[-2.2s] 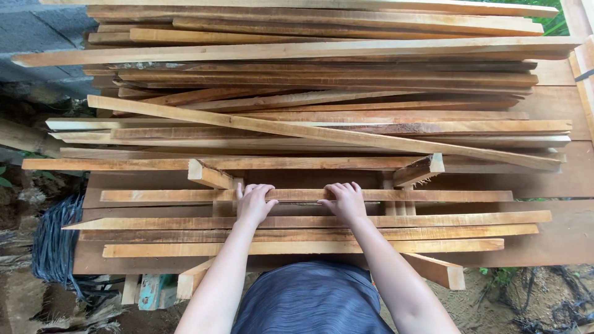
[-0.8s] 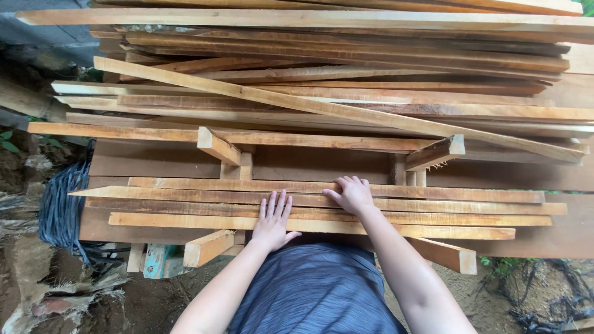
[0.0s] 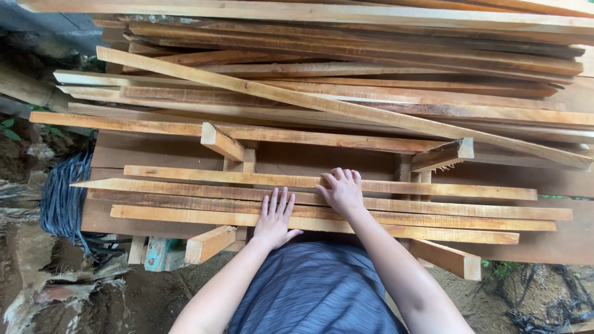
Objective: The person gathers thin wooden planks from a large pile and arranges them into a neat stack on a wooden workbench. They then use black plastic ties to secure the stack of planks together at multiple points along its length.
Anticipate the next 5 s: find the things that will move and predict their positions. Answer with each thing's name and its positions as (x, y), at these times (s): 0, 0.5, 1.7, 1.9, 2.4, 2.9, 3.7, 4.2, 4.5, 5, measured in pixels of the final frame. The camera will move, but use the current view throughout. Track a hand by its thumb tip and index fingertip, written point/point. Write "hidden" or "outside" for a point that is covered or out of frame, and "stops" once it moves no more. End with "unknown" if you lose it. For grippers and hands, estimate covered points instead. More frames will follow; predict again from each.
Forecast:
thin orange-brown plank with pale ends: (329, 184) (327, 188) (324, 175) (316, 169) (292, 197) (326, 225) stops
short light yellow plank: (314, 225) (314, 225) (314, 225) (311, 214) (313, 196) (313, 196) (313, 196) (315, 196) (322, 191) (323, 184)
left hand: (301, 233)/(292, 195) (302, 233)/(292, 195) (303, 225)/(296, 190) (303, 224)/(296, 189) (310, 231)/(311, 225) (293, 229)/(289, 213) (293, 228)/(286, 219) (275, 202)/(278, 182) (281, 200)/(284, 183) (281, 189)/(290, 183)
right hand: (317, 187)/(325, 177) (316, 191)/(325, 181) (311, 181)/(320, 174) (308, 174)/(319, 166) (315, 207)/(325, 195) (310, 233)/(318, 218) (321, 231)/(331, 222) (355, 207)/(354, 185) (356, 202)/(362, 181) (356, 194)/(362, 181)

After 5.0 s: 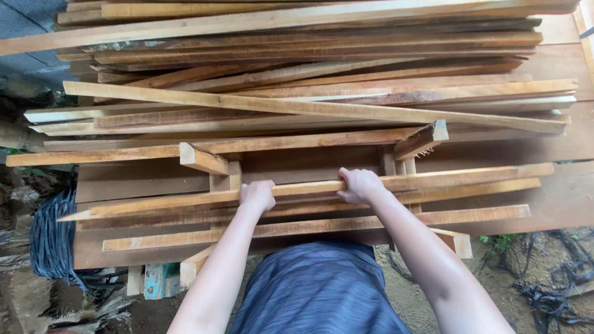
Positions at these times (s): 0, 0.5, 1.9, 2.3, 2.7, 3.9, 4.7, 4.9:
long dark-streaked plank: (310, 208) (310, 208) (305, 220) (306, 218) (310, 219) (303, 213) stops
short light yellow plank: (306, 187) (303, 177) stops
left hand: (265, 198)/(273, 191) (286, 194)/(274, 172) (293, 235)/(278, 209) (292, 236)/(278, 207) (293, 235)/(276, 207) (291, 231)/(278, 205) (291, 234)/(275, 201) (292, 234)/(275, 201)
right hand: (338, 193)/(343, 180) (328, 184)/(338, 162) (312, 221)/(329, 211) (311, 222)/(319, 206) (311, 220)/(320, 206) (300, 219)/(317, 206) (302, 221)/(309, 203) (303, 215)/(309, 201)

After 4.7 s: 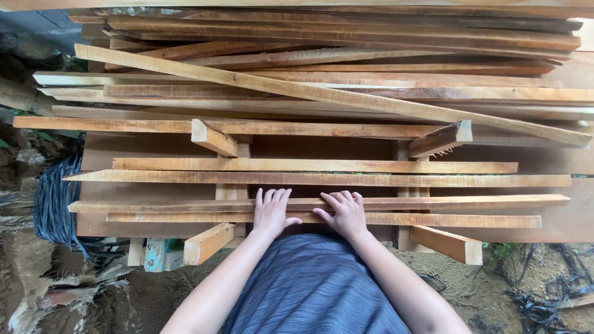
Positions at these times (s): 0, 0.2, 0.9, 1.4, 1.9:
left hand: (301, 223)/(287, 188) (302, 222)/(287, 188) (305, 205)/(288, 172) (298, 204)/(286, 180) (299, 203)/(287, 176)
right hand: (315, 211)/(323, 193) (317, 205)/(323, 191) (329, 186)/(337, 171) (324, 192)/(336, 183) (320, 193)/(338, 187)

